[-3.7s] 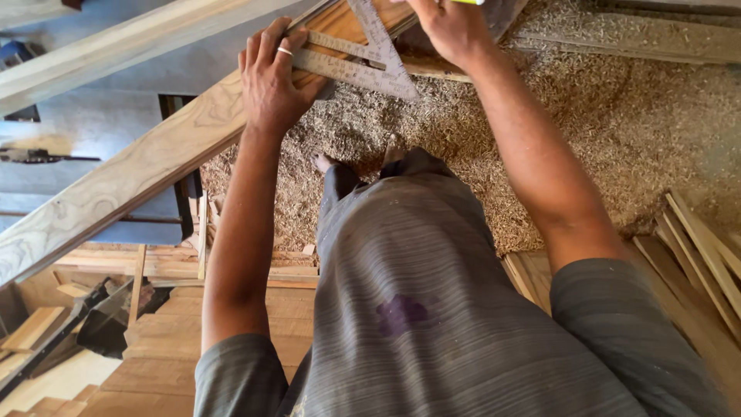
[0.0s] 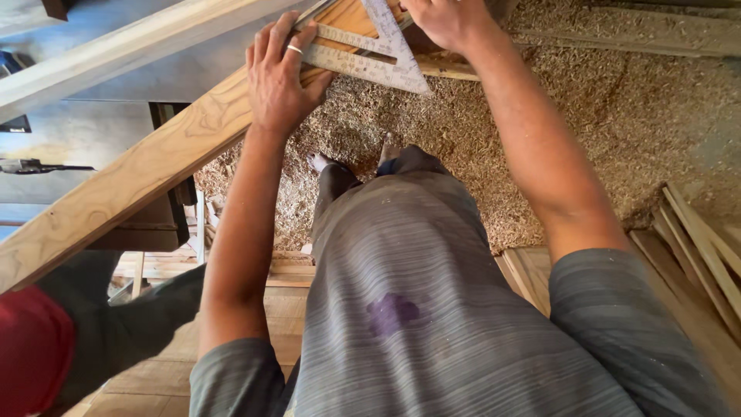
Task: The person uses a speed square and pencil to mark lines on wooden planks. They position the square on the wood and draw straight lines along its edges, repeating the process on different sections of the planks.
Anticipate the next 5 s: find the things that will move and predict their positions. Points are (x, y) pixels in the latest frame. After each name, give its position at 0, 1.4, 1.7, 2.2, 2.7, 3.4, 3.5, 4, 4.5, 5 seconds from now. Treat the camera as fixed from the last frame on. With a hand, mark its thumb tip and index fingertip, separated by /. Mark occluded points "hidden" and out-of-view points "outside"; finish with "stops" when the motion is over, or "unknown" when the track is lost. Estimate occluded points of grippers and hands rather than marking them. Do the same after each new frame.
metal speed square: (376, 49) (332, 75) (322, 90) (343, 93) (333, 128) (323, 108) (325, 109) stops
yellow and white pen: hidden (412, 11) (406, 20) (445, 17) (446, 35) (391, 58) (395, 56) (357, 32) (353, 33) (349, 35)
long wooden plank with curved edge cut: (203, 130) (194, 155) (185, 173) (226, 157) (215, 166) (193, 153) (193, 148) (214, 150) stops
left hand: (328, 76)/(309, 27) (261, 71)/(254, 66) (250, 88)/(244, 88) (277, 79)/(267, 77) (277, 109)/(263, 93) (256, 95)/(248, 86) (257, 93)/(249, 85) (267, 97)/(260, 98) (265, 98)/(253, 94) (267, 93)/(265, 82)
right hand: outside/(417, 11) (375, 31)/(393, 2) (367, 47)/(390, 20) (401, 35)/(431, 11) (409, 48)/(435, 24) (348, 55)/(371, 42) (349, 50)/(370, 39) (312, 9)/(322, 8) (308, 19)/(325, 19) (306, 19)/(322, 19)

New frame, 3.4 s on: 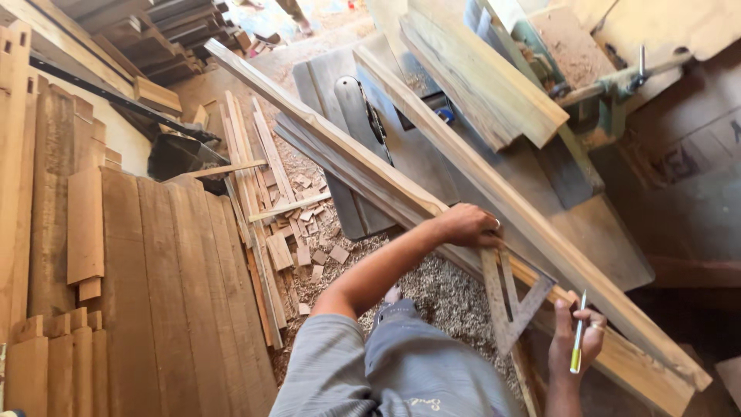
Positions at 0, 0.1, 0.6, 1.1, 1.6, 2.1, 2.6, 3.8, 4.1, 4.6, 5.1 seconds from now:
metal speed square: (513, 295) (514, 297) (513, 302) (508, 300) (502, 296) (499, 282) (497, 268) (508, 264) stops
yellow and white pen: (579, 334) (581, 335) (583, 306) (574, 301) (569, 298) (568, 293) (579, 286) (578, 307) (578, 303) (569, 301) (568, 300)
long wooden plank with curved edge cut: (423, 208) (426, 208) (432, 223) (434, 221) (432, 220) (431, 206) (419, 185) (436, 190) stops
left hand: (500, 249)/(493, 237) (503, 249)/(495, 238) (502, 256)/(491, 248) (500, 255)/(492, 243) (496, 251)/(497, 246) (496, 241)/(491, 235) (493, 226)/(489, 222) (505, 227)/(501, 217) stops
right hand: (562, 303)/(577, 315) (564, 303)/(578, 314) (582, 276)/(579, 278) (568, 271)/(568, 279) (565, 269)/(563, 275) (562, 266)/(561, 270) (580, 258)/(569, 254) (569, 276)/(563, 271) (569, 276)/(565, 273) (562, 272)/(560, 270) (562, 274)/(557, 274)

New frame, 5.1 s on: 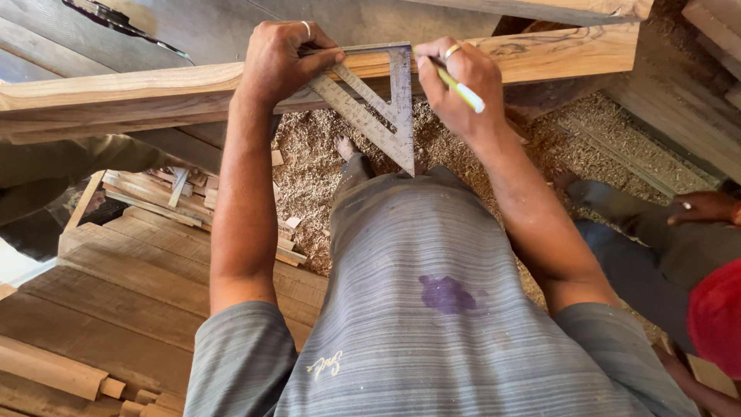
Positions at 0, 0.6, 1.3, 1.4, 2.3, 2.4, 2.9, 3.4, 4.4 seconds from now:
metal speed square: (377, 96) (396, 92) (404, 89) (404, 89) (404, 91) (404, 82) (321, 14) (273, 10) (131, 204)
yellow and white pen: (454, 85) (493, 83) (486, 80) (484, 79) (514, 95) (520, 74) (511, 83) (526, 81) hidden
long wooden plank with curved edge cut: (226, 85) (239, 86) (246, 82) (247, 82) (247, 81) (245, 82) (189, 116) (192, 137) (245, 175)
left hand: (340, 54)/(328, 46) (358, 50)/(347, 47) (366, 48)/(355, 44) (366, 47)/(355, 43) (366, 50)/(354, 46) (363, 46)/(351, 42) (237, 27)/(240, 28) (206, 65)/(209, 52) (150, 226)/(175, 197)
right hand: (428, 60)/(426, 63) (468, 56)/(459, 56) (463, 54)/(456, 52) (459, 55)/(454, 52) (487, 57)/(478, 57) (503, 43)/(495, 39) (462, 100)/(482, 64) (494, 71)/(511, 58) (438, 58)/(457, 55)

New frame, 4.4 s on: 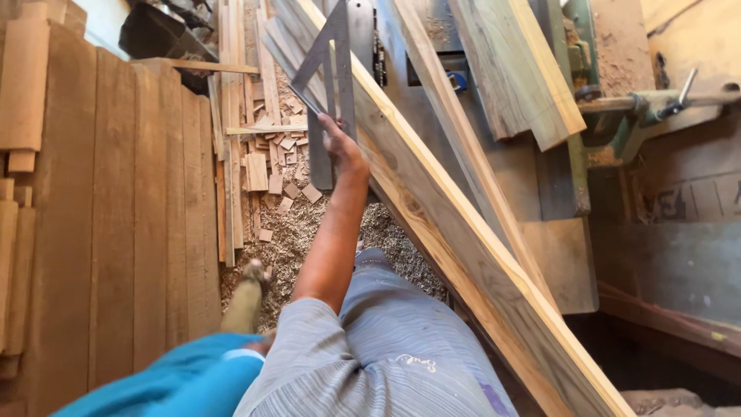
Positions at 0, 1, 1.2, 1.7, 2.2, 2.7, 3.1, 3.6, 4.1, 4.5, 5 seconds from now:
metal speed square: (326, 87) (140, 172) (154, 195) (150, 295) (130, 292) (101, 289) (45, 279) (39, 43) (454, 107) (522, 180) (504, 178)
yellow and white pen: hidden hidden hidden outside (96, 180) (239, 129) (289, 119) (379, 114) (540, 313) (573, 353) (577, 361)
long wooden plank with curved edge cut: (434, 203) (261, 127) (222, 87) outside (123, 255) (117, 293) (70, 281) (70, 281) hidden hidden hidden
long wooden plank with dark knot: (434, 255) (434, 255) (434, 255) (434, 255) (434, 255) (434, 255) (434, 255) (434, 255) (434, 255) (479, 105) (498, 102)
left hand: (319, 115)/(339, 117) (160, 187)/(177, 172) (169, 204)/(188, 192) (169, 293)/(179, 280) (151, 302)/(166, 298) (126, 291)/(131, 284) (79, 288)/(86, 285) (87, 89)/(89, 80) (439, 83)/(440, 77) (529, 153)/(526, 145) (526, 151)/(513, 138)
right hand: (613, 327)/(611, 332) (139, 156)/(154, 155) (66, 172)/(77, 169) outside (79, 193)/(75, 176) (221, 132)/(226, 122) (265, 115)/(273, 105) (363, 100)/(368, 94) (565, 295)/(565, 291) (584, 341)/(583, 344) (585, 351)/(585, 338)

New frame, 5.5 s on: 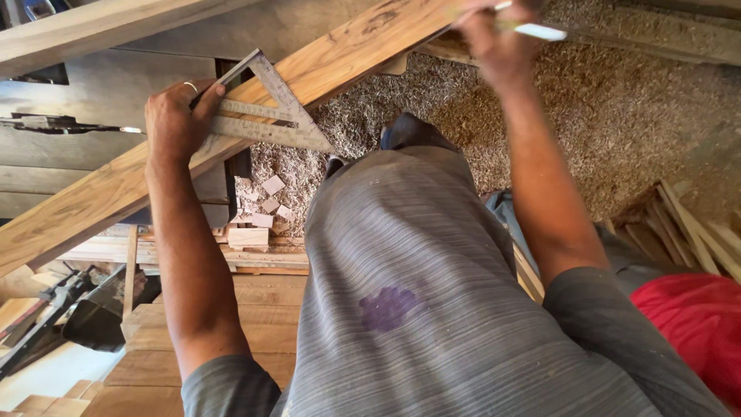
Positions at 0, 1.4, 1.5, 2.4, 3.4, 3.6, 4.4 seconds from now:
metal speed square: (264, 109) (307, 97) (307, 96) (310, 94) stops
yellow and white pen: (521, 28) (424, 54) (426, 52) (423, 55) (376, 78) (372, 77) (394, 63)
long wooden plank with dark knot: (110, 195) (98, 200) stops
left hand: (220, 88)/(214, 83) (260, 74)/(250, 67) (255, 72)/(245, 66) (255, 68)/(248, 68) (294, 117)/(252, 61) (286, 110)/(253, 61) (285, 107)/(257, 60)
right hand: (469, 9)/(466, 19) (395, 31)/(397, 21) (396, 29)/(398, 19) (396, 31)/(401, 28) (351, 66)/(345, 57) (349, 68)/(344, 58) (369, 52)/(363, 51)

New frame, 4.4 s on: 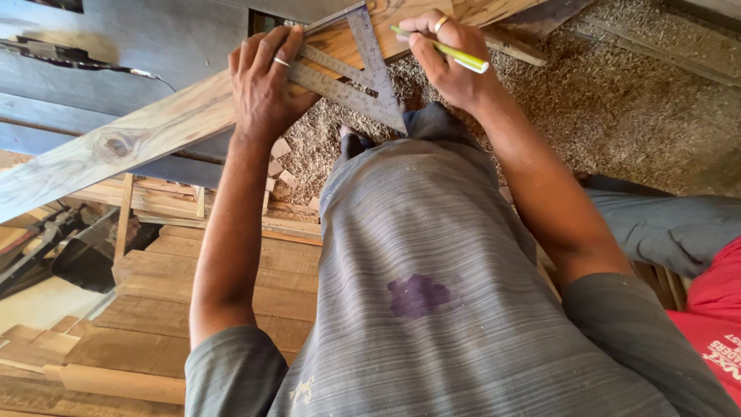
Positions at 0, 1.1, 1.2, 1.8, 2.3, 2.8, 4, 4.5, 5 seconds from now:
metal speed square: (351, 70) (359, 70) (359, 68) (359, 67) (380, 56) (388, 53) (387, 56) (388, 56) (397, 53)
yellow and white pen: (441, 50) (425, 36) (422, 43) (431, 63) (475, 35) (471, 37) (447, 25) (489, 43) (474, 29)
left hand: (317, 81)/(298, 28) (324, 84)/(307, 24) (325, 85)/(307, 25) (323, 85)/(305, 24) (341, 74)/(326, 11) (347, 74)/(336, 7) (346, 75)/(335, 10) (345, 77)/(336, 10) (358, 75)/(341, 6)
right hand: (417, 34)/(410, 31) (403, 16)/(396, 14) (394, 21)/(392, 24) (401, 43)/(401, 47) (453, 14)/(442, 16) (450, 16)/(440, 17) (424, 3)/(424, 4) (463, 21)/(454, 24) (452, 8)/(443, 10)

